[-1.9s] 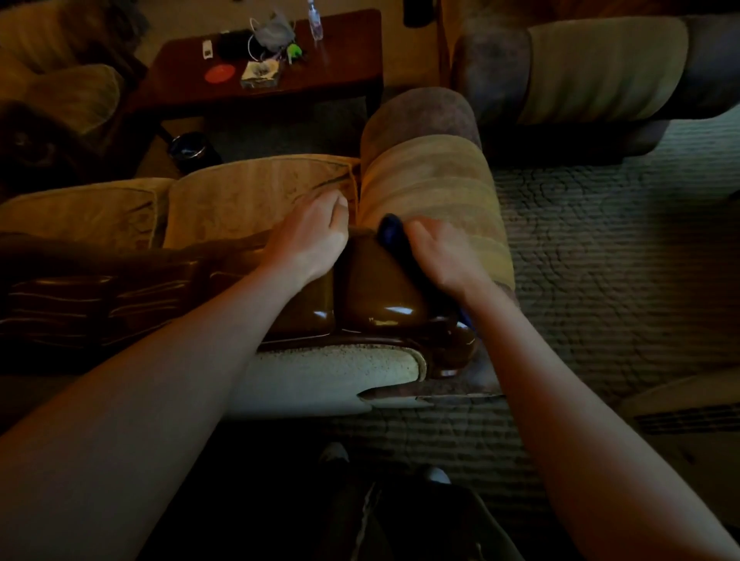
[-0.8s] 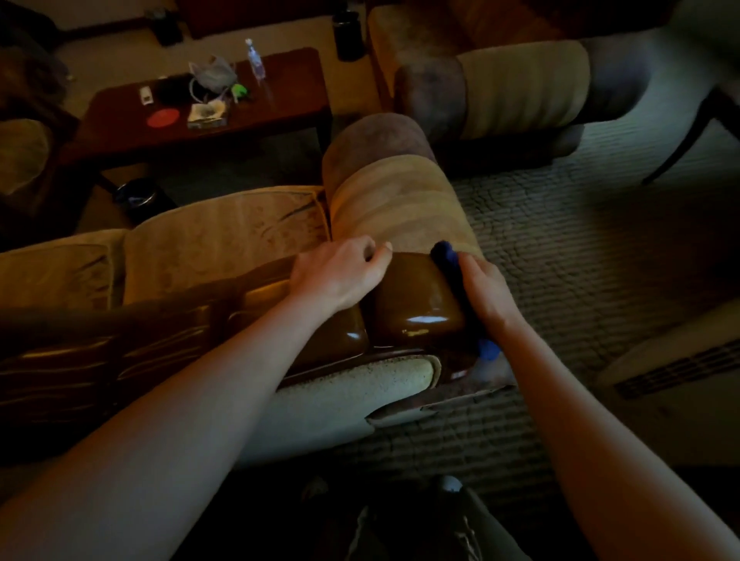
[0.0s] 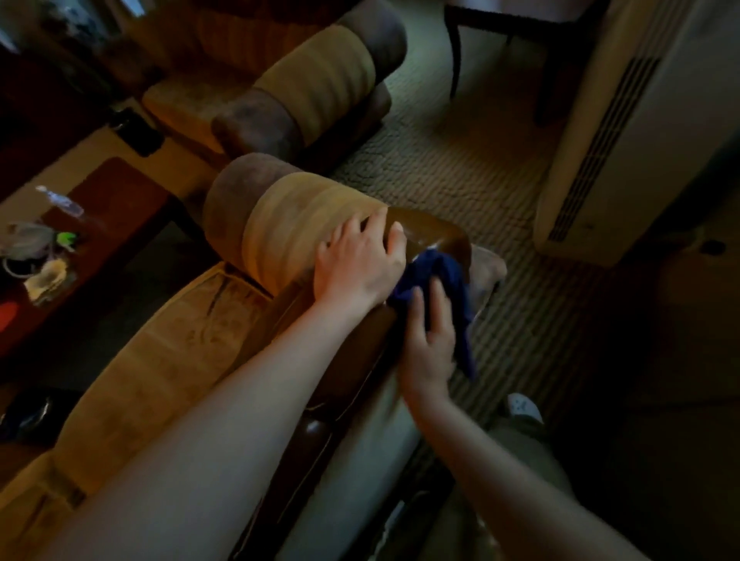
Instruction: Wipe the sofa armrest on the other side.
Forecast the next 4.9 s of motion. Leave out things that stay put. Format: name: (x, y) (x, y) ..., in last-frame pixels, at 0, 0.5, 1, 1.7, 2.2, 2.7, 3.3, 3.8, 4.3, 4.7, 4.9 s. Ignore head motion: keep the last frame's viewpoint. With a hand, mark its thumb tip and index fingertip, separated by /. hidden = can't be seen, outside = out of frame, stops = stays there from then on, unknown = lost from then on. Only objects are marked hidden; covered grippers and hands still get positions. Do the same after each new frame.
dark blue cloth: (437, 281) (457, 275) (467, 277) (431, 265) (436, 285) (383, 278) (345, 278) (313, 286) (312, 259) (406, 273) (317, 262)
left hand: (395, 223)/(382, 201) (414, 230)/(389, 199) (417, 230)/(390, 202) (349, 200)/(368, 196) (261, 317)/(275, 315) (220, 389)/(228, 366) (202, 397)/(215, 370) (202, 407)/(205, 382) (207, 393)/(210, 370) (216, 388)/(212, 370) (215, 395)/(206, 374)
right hand: (411, 295)/(425, 267) (439, 281)/(450, 261) (448, 268)/(451, 259) (412, 283)/(408, 276) (326, 266)/(332, 263) (263, 323)/(270, 319) (246, 348)/(266, 365) (229, 369)/(251, 369) (238, 347)/(264, 337) (286, 262)/(313, 248) (235, 338)/(267, 337)

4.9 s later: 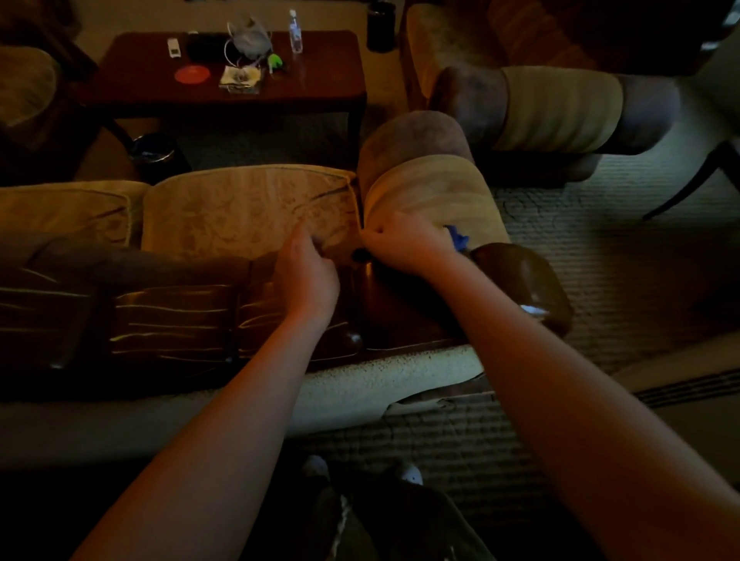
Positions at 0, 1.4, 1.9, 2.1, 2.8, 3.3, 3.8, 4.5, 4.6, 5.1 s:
dark blue cloth: (456, 239) (427, 266) (426, 265) (415, 300) (490, 335) (513, 336) (460, 344) (498, 314) (551, 316) (538, 250)
left hand: (311, 254)/(318, 236) (323, 251)/(336, 240) (330, 254)/(349, 233) (374, 259)/(401, 243) (427, 309)/(467, 274) (429, 304)/(463, 282) (428, 302)/(460, 282) (533, 279)/(547, 256) (535, 277)/(544, 256) (443, 210)/(453, 205)
right hand: (357, 233)/(372, 253) (404, 301)/(397, 282) (363, 260)/(369, 269) (414, 305)/(422, 288) (507, 348)/(518, 343) (529, 357)/(532, 350) (465, 361)/(478, 353) (542, 320)/(563, 321) (595, 315)/(593, 304) (450, 205)/(450, 231)

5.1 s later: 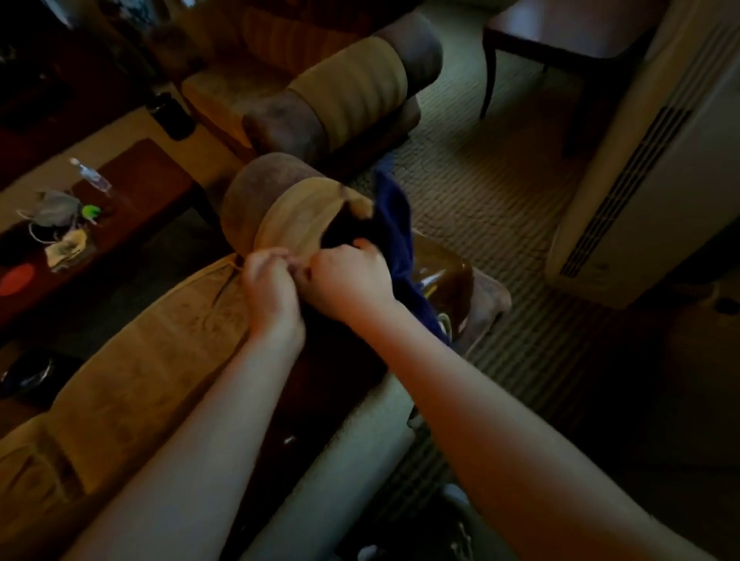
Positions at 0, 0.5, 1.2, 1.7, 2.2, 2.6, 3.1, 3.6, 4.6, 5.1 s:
dark blue cloth: (391, 237) (313, 340) (268, 394) (261, 420) (272, 417) (315, 376) (295, 411) (304, 397) (250, 456) (265, 469)
left hand: (290, 263)/(295, 253) (171, 436)/(181, 440) (110, 455)/(133, 449) (90, 458)/(119, 446) (84, 451)/(116, 440) (86, 448)/(118, 438) (82, 446)/(112, 443) (93, 449)/(117, 445) (206, 494)/(231, 424) (227, 488)/(240, 424)
right hand: (290, 257)/(314, 273) (193, 385)/(218, 372) (201, 370)/(229, 359) (192, 386)/(209, 395) (192, 388)/(215, 379) (234, 337)/(269, 335) (214, 362)/(249, 371) (221, 343)/(252, 351) (249, 490)/(266, 442) unknown

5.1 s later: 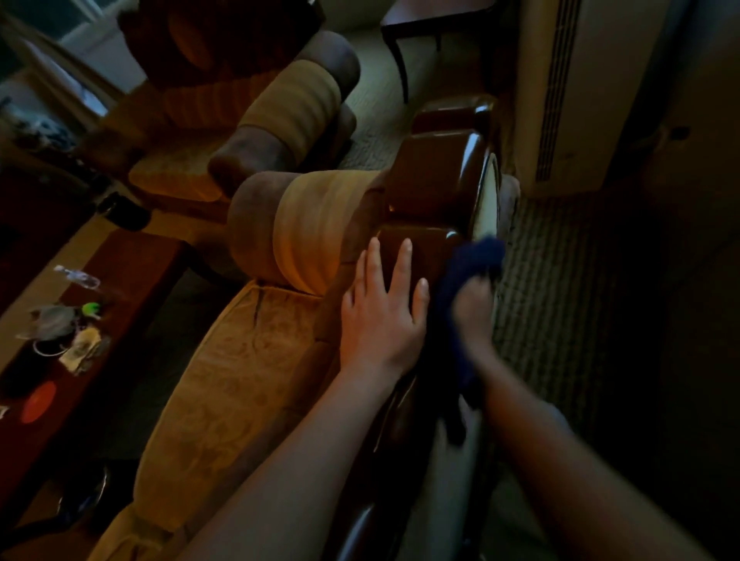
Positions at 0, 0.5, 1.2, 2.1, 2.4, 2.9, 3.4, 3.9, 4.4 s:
dark blue cloth: (438, 274) (447, 290) (410, 222) (401, 364) (378, 415) (390, 358) (390, 347) (392, 340) (387, 404)
left hand: (423, 283)/(406, 237) (422, 283)/(404, 235) (353, 284)/(337, 253) (263, 447)/(271, 462) (223, 438)/(212, 431) (213, 436)/(208, 424) (214, 434)/(214, 426) (216, 429)/(219, 423) (224, 423)/(228, 416)

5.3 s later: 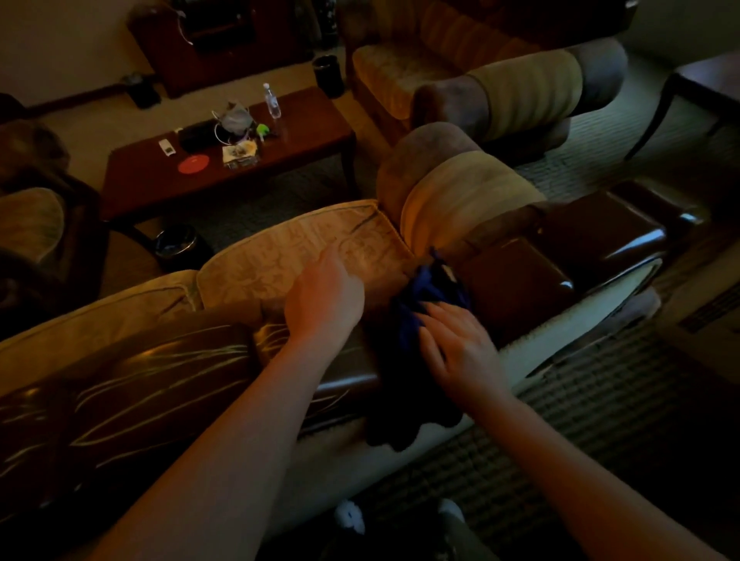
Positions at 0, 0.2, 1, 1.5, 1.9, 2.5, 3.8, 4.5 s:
dark blue cloth: (410, 335) (433, 337) (397, 434) (393, 415) (387, 400) (311, 388) (365, 353) (362, 351)
left hand: (337, 270)/(335, 258) (355, 267)/(346, 262) (424, 328)/(434, 306) (425, 327)/(437, 302) (413, 294)/(423, 274) (206, 310)/(203, 323) (213, 308)/(213, 333) (206, 311)/(202, 334)
right hand: (423, 324)/(416, 317) (457, 316)/(448, 308) (389, 391)/(405, 369) (448, 387)/(468, 376) (368, 395)/(380, 362) (262, 305)/(252, 294) (288, 291)/(305, 284) (286, 286)/(300, 282)

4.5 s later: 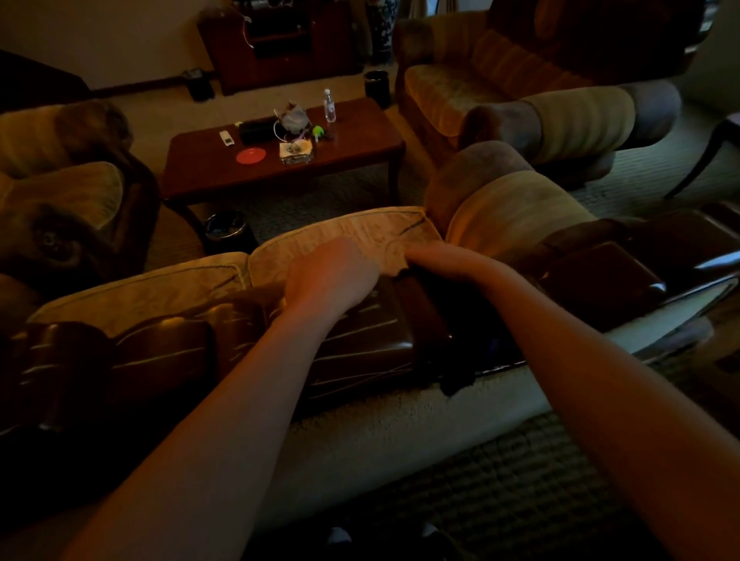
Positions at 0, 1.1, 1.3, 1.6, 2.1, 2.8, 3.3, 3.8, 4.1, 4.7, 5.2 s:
dark blue cloth: (462, 324) (508, 321) (460, 308) (464, 319) (440, 355) (448, 335) (512, 319) (534, 308) (543, 347) (420, 344) (420, 313)
left hand: (356, 263)/(357, 280) (379, 248)/(366, 282) (385, 246)/(367, 281) (434, 281)/(448, 265) (441, 294)/(444, 301) (438, 266)/(458, 246) (438, 288)/(443, 288) (436, 286)/(447, 281) (426, 260)/(437, 248) (242, 286)/(237, 296) (225, 270)/(235, 273)
right hand: (402, 257)/(406, 258) (463, 263)/(476, 282) (400, 249)/(407, 266) (441, 336)/(435, 313) (423, 346)/(455, 324) (438, 328)/(444, 307) (524, 337)/(527, 319) (550, 313)/(545, 305) (494, 289)/(484, 285) (303, 268)/(307, 284) (328, 260)/(345, 255)

